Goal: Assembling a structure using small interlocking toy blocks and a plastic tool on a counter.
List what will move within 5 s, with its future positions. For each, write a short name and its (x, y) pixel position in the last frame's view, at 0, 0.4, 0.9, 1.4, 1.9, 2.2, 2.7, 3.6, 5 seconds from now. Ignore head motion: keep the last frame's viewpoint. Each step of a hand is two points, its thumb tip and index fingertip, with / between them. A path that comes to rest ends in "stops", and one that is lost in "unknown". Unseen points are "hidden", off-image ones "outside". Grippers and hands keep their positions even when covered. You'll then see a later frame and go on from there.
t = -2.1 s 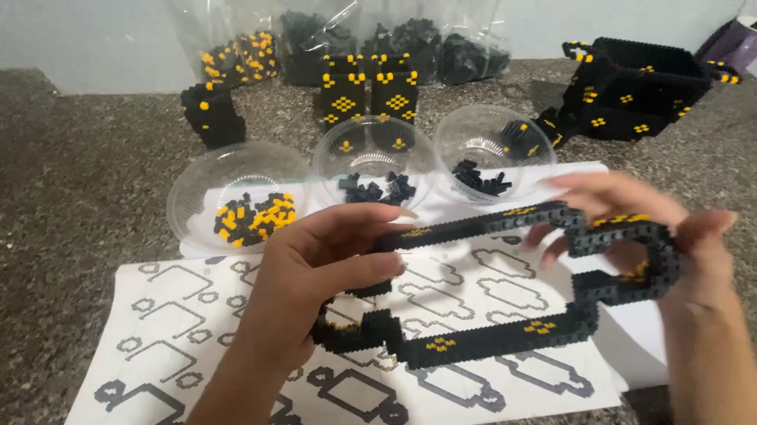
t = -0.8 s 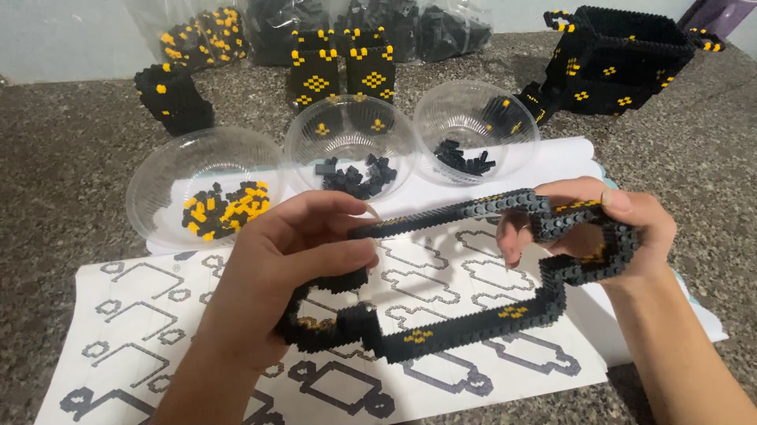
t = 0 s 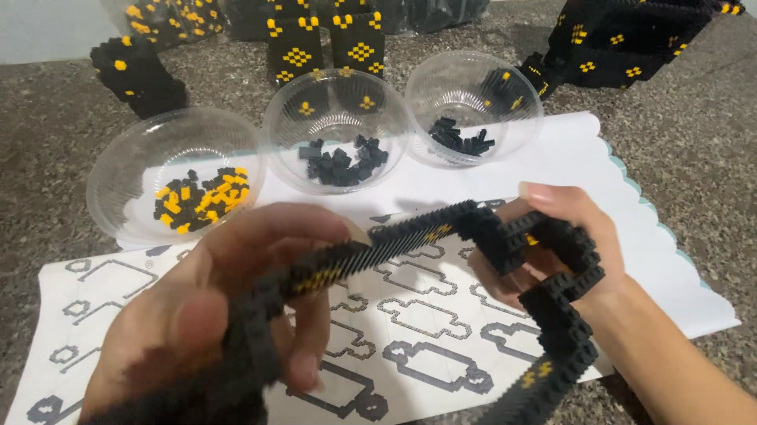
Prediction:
black and yellow block frame: (408, 336) (414, 340) (400, 330) (403, 303) (411, 311) (416, 300) (446, 165) (448, 201) (417, 226)
white plastic hammer tool: hidden hidden hidden (332, 274) (332, 274) (332, 274) (332, 274) (332, 274) (253, 210)
left hand: (209, 308)/(338, 236) (225, 323)/(348, 245) (233, 320)/(327, 255) (270, 394)/(301, 316) (282, 405)/(286, 368) (290, 383)/(302, 319) (278, 184)/(330, 177) (336, 225)/(342, 210) (318, 203)/(280, 244)
right hand: (532, 189)/(502, 269) (526, 191)/(515, 278) (542, 209)/(518, 282) (519, 245)/(457, 236) (530, 295)/(463, 253) (533, 294)/(469, 248) (589, 135)/(534, 149) (552, 161)/(523, 174) (500, 182)/(481, 191)

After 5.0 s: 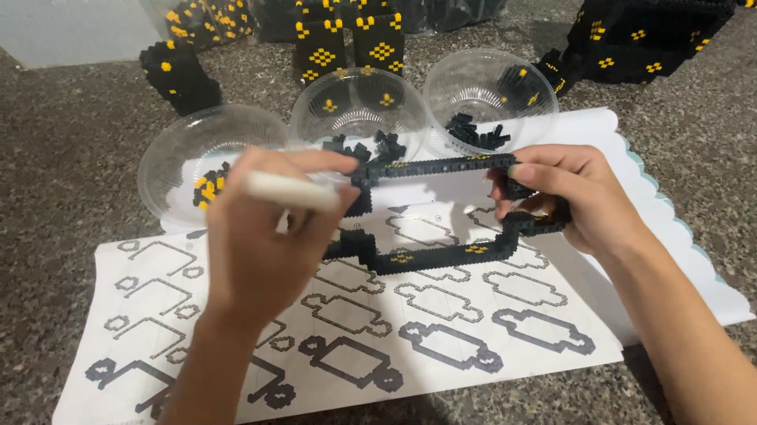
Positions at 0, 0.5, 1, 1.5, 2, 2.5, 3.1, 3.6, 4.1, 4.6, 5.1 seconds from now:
black and yellow block frame: (435, 213) (432, 256) (434, 279) (432, 283) (432, 283) (432, 283) (432, 283) (432, 283) (441, 285) stops
white plastic hammer tool: (291, 194) (354, 212) (386, 231) (371, 216) (336, 189) (336, 201) (345, 159) (372, 208) (363, 236) (361, 226) (364, 226)
small black block: hidden hidden hidden hidden hidden (373, 187) (431, 175) (405, 210) (384, 224) hidden hidden
left hand: (348, 188)/(315, 223) (388, 240)/(349, 227) (385, 251)/(385, 250) (396, 239)/(362, 240) (369, 201)/(354, 197) (362, 192)/(360, 177) (356, 144)/(353, 152) (416, 225)/(402, 197) (370, 239)/(369, 238) (376, 253)/(372, 230) (377, 254)/(373, 240)
right hand: (516, 174)/(497, 182) (483, 206)/(473, 219) (476, 178)/(480, 192) (377, 129)/(380, 142) (372, 117)/(356, 113) (381, 184)/(381, 163) (437, 165)/(433, 143) (411, 227)/(403, 194) (402, 255)/(384, 224) (409, 252)/(375, 212) (409, 252)/(378, 212)

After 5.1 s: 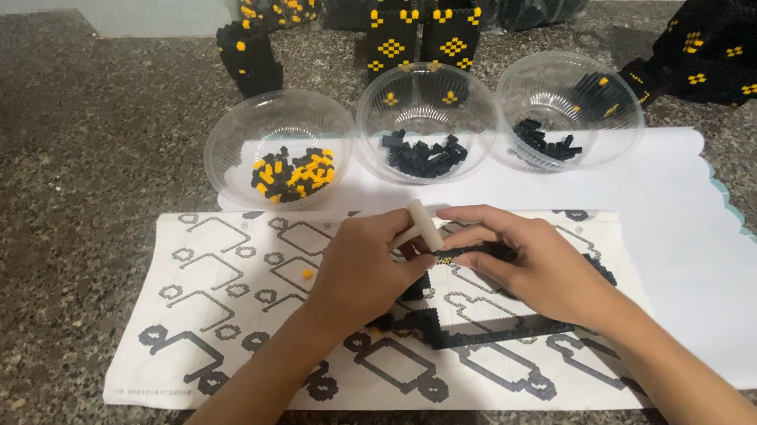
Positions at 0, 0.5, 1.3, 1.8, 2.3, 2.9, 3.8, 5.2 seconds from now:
white plastic hammer tool: (420, 228) (427, 228) (428, 225) (431, 220) (430, 222) (435, 227) (435, 232) (440, 234)
left hand: (431, 258)/(428, 243) (433, 257)/(430, 246) (431, 256)/(436, 236) (433, 256)/(443, 225) (436, 256)/(435, 241) (431, 251)/(431, 240) (429, 252)/(413, 251) (434, 249)/(444, 228)

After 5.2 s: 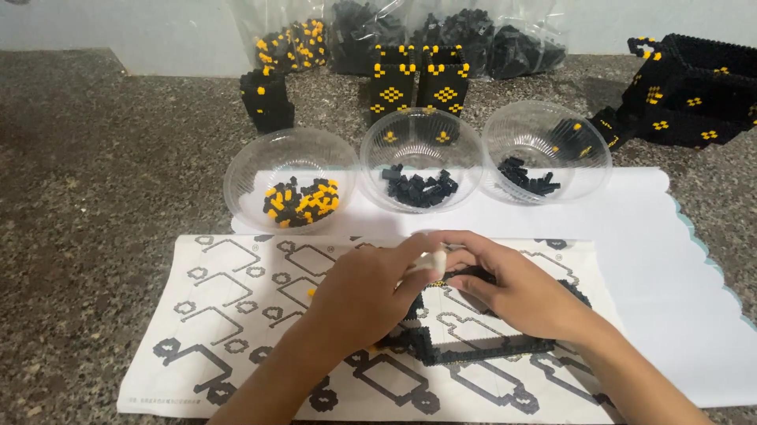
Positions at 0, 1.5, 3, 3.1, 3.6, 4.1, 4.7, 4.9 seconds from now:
black and yellow block frame: (477, 316) (477, 320) (487, 358) stops
white plastic hammer tool: (433, 257) (417, 260) (433, 278) stops
left hand: (427, 271)/(436, 252) (422, 264)/(418, 252) (437, 316)/(431, 282) (435, 317)/(430, 280) (433, 304)/(429, 271) (432, 304)/(429, 272) (430, 308)/(428, 275) (434, 311)/(425, 279)
right hand: (452, 278)/(420, 245) (460, 284)/(428, 245) (509, 330)/(514, 302) (508, 329)/(517, 301) (509, 322)/(510, 298) stops

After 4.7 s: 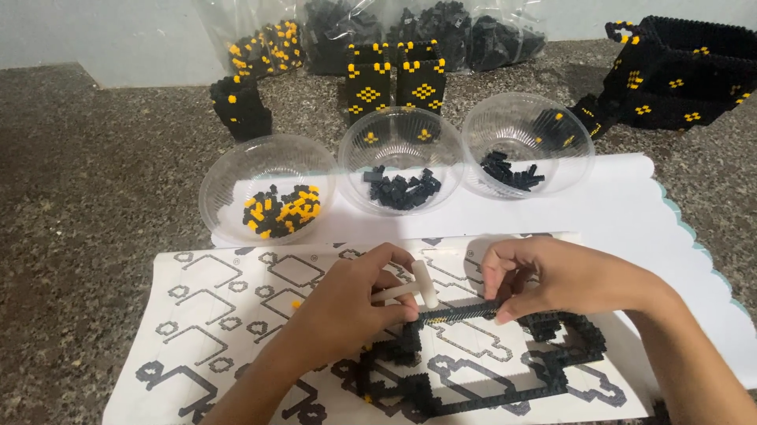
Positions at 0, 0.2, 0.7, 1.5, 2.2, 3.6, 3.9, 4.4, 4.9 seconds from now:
black and yellow block frame: (478, 358) (477, 358) (463, 329) (459, 320) (459, 312) (463, 330) (460, 319) (460, 321) (464, 336)
white plastic hammer tool: (416, 286) (414, 282) (398, 257) (392, 246) (385, 238) (404, 260) (395, 248) (396, 251) (403, 266)
left hand: (414, 314)/(411, 279) (418, 316)/(408, 284) (411, 291)/(397, 249) (409, 278)/(396, 244) (406, 269)/(387, 234) (415, 292)/(400, 252) (410, 277)/(395, 245) (410, 279)/(396, 246) (419, 298)/(402, 269)
right hand: (496, 322)/(492, 299) (494, 322)/(491, 299) (481, 288)/(492, 271) (483, 280)/(505, 266) (485, 269)/(509, 258) (481, 288)/(502, 276) (485, 274)/(502, 269) (487, 273)/(505, 272) (483, 288)/(507, 281)

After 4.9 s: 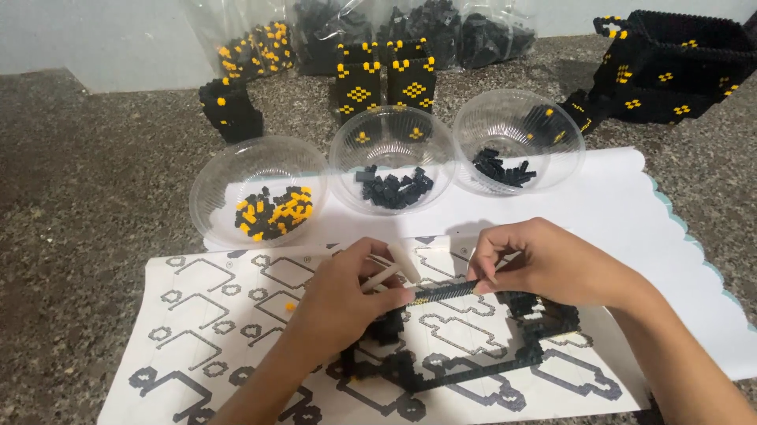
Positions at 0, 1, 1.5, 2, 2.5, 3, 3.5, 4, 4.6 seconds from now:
white plastic hammer tool: (396, 266) (395, 245) (333, 209) (332, 207) (331, 207) (330, 207) (331, 206) (333, 207) (367, 229)
small black block: hidden hidden hidden hidden hidden hidden hidden (399, 166) (408, 260)
left hand: (413, 297)/(396, 269) (396, 259)/(397, 247) (339, 222)/(350, 233) (338, 219)/(353, 239) (338, 220)/(350, 236) (338, 219)/(349, 234) (337, 218)/(350, 237) (338, 221)/(350, 236) (398, 254)/(389, 247)
right hand: (477, 286)/(501, 278) (419, 170)/(405, 173) (411, 185)/(392, 172) (419, 164)/(390, 172) (393, 182)/(380, 175) (408, 185)/(390, 180) (395, 168)/(394, 173) (396, 168)/(397, 169) (409, 269)/(398, 260)

